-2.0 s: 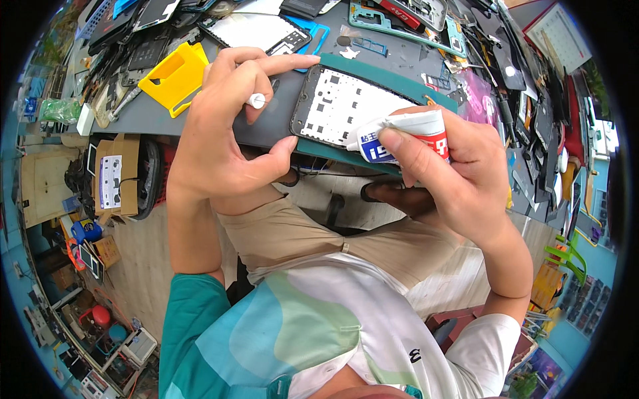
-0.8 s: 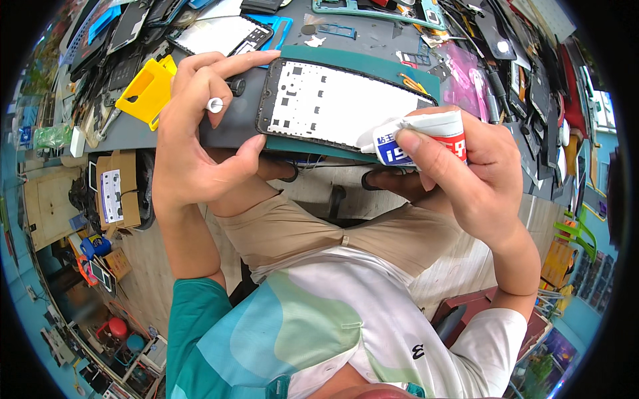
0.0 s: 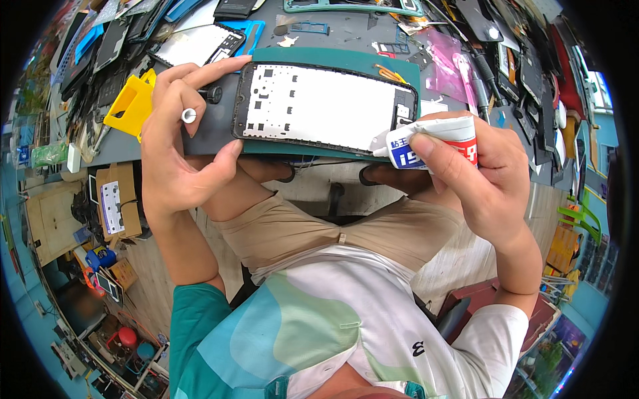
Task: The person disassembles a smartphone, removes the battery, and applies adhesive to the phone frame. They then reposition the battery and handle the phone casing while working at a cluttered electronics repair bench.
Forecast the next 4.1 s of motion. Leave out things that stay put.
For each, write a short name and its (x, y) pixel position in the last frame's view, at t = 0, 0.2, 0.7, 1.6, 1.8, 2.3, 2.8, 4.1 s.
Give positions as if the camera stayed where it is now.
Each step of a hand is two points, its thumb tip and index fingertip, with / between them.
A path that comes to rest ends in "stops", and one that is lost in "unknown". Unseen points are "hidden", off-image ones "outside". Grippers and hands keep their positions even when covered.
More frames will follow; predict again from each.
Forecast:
white, blue and red glue tube: (430, 142) (437, 144) (448, 148) outside (541, 51) hidden hidden outside
small white glue cap: (188, 116) (187, 115) (183, 117) (167, 110) (172, 107) (170, 22) hidden hidden
left hand: (228, 144)/(189, 123) (228, 144)/(189, 123) (225, 144)/(189, 122) (154, 115)/(171, 117) (156, 105)/(177, 114) (159, 30)/(179, 5) unknown
right hand: (425, 147)/(411, 129) (433, 150)/(420, 133) (440, 154)/(432, 142) outside/(456, 17) (534, 48)/(525, 53) unknown

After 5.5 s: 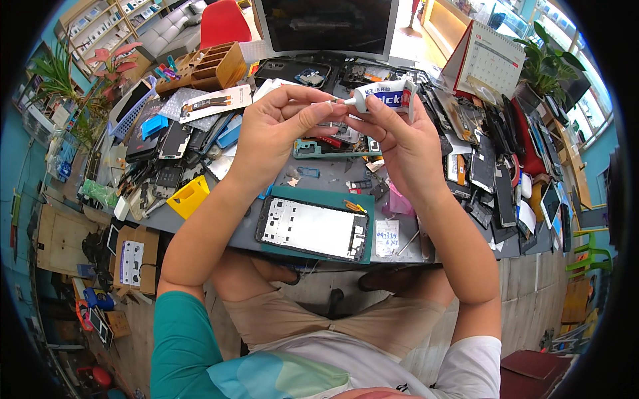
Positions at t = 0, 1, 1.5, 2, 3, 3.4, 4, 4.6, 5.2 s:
small white glue cap: (332, 103) (330, 103) (314, 106) (303, 104) (294, 103) (315, 104) (321, 103) (324, 105) (328, 104)
left hand: (319, 106)/(326, 97) (320, 105)/(326, 98) (305, 104)/(313, 99) (293, 102)/(301, 98) (285, 102)/(294, 96) (304, 102)/(314, 97) (310, 103)/(320, 99) (314, 105)/(322, 100) (316, 106)/(324, 100)
right hand: (374, 100)/(377, 88) (371, 101)/(373, 89) (363, 101)/(366, 88) (361, 98)/(364, 91) (356, 97)/(359, 88) (367, 97)/(371, 91) (370, 98)/(373, 91) stops

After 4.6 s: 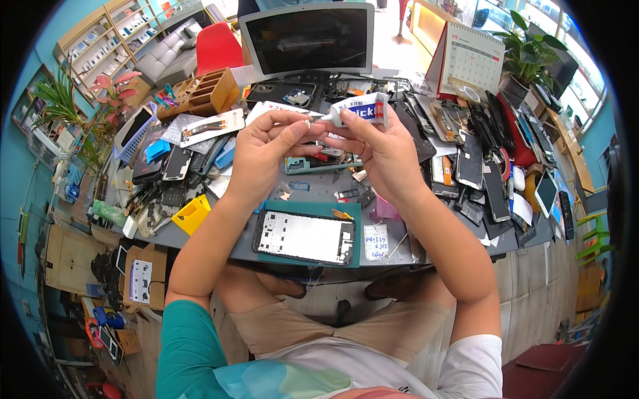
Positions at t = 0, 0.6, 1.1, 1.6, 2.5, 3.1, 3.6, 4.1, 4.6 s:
white, blue and red glue tube: (359, 110) (359, 110) (360, 111) (360, 111) (358, 111) (345, 120) (343, 116) (344, 113) (324, 125)
small white glue cap: (307, 123) (310, 121) (310, 122) (313, 123) (317, 120) hidden hidden hidden (294, 137)
left hand: (297, 124)/(305, 118) (300, 124)/(308, 119) (299, 123)/(307, 117) (300, 125)/(307, 119) (303, 126)/(309, 122) (309, 133)/(311, 123) (307, 140)/(306, 127) (305, 131)/(316, 113) (322, 147)/(317, 104)
right hand: (349, 110)/(352, 103) (348, 115)/(352, 106) (348, 114)/(352, 106) (348, 113)/(354, 106) (344, 118)/(357, 101) (333, 129)/(339, 111) (331, 129)/(332, 122) (368, 91)/(334, 110) (339, 118)/(322, 121)

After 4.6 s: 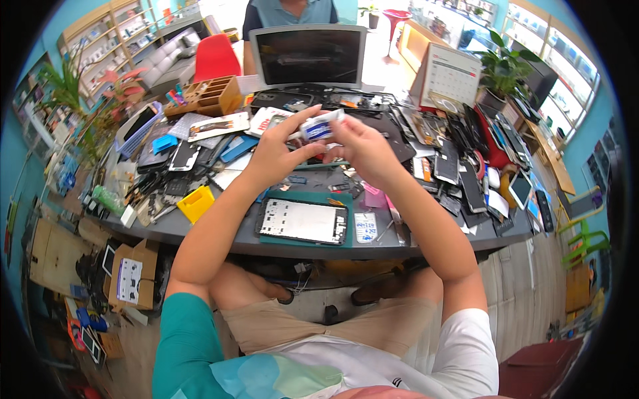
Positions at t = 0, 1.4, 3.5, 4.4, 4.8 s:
white, blue and red glue tube: (321, 127) (305, 123) (285, 111) (260, 89) (259, 92)
small white glue cap: (295, 136) (281, 133) (263, 121) (237, 98) (234, 101)
left hand: (318, 145)/(315, 109) (305, 134)/(303, 111) (283, 124)/(277, 106) (260, 96)/(254, 82) (258, 100)/(254, 86)
right hand: (335, 119)/(319, 123) (511, 3)/(513, 8) (510, 115)/(497, 102) (507, 131)/(494, 119) (505, 132)/(491, 119)

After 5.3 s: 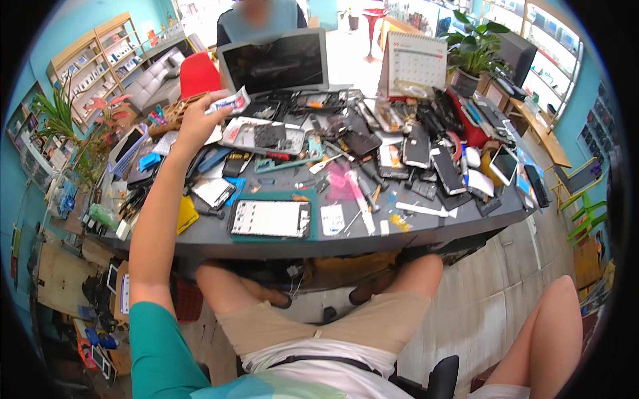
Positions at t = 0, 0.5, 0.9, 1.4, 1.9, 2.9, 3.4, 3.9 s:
white, blue and red glue tube: (231, 103) (258, 106) (250, 94) (238, 107) (232, 112) stops
small white glue cap: (209, 111) (237, 103) (232, 97) hidden hidden (215, 111) stops
left hand: (231, 110)/(229, 98) (256, 107)/(252, 99) (244, 94)/(243, 88) (240, 111)/(231, 99) (217, 111)/(216, 99) (203, 208)/(203, 177) (207, 215)/(211, 184) (211, 216)/(215, 186)
right hand: (478, 111)/(464, 101) (594, 249)/(596, 189) (428, 154)/(427, 141) (405, 168)/(411, 157) (404, 172)/(410, 159) (401, 163)/(407, 147) (469, 29)/(452, 33) (404, 167)/(395, 195)

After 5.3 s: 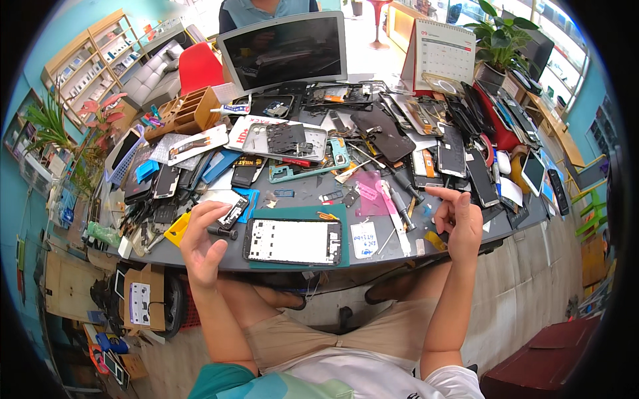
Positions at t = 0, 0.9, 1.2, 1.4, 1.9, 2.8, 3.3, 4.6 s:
left hand: (226, 245)/(226, 209) (216, 248)/(216, 210) (224, 244)/(226, 206) (218, 253)/(216, 214) (231, 248)/(232, 213) (234, 244)/(233, 208) (242, 244)/(239, 208) (246, 243)/(242, 209)
right hand: (463, 190)/(429, 189) (451, 185)/(421, 189) (481, 122)/(460, 119) (498, 47)/(499, 55) (500, 81)/(488, 63) (543, 62)/(560, 40) (433, 199)/(432, 196) (429, 193)/(428, 192)

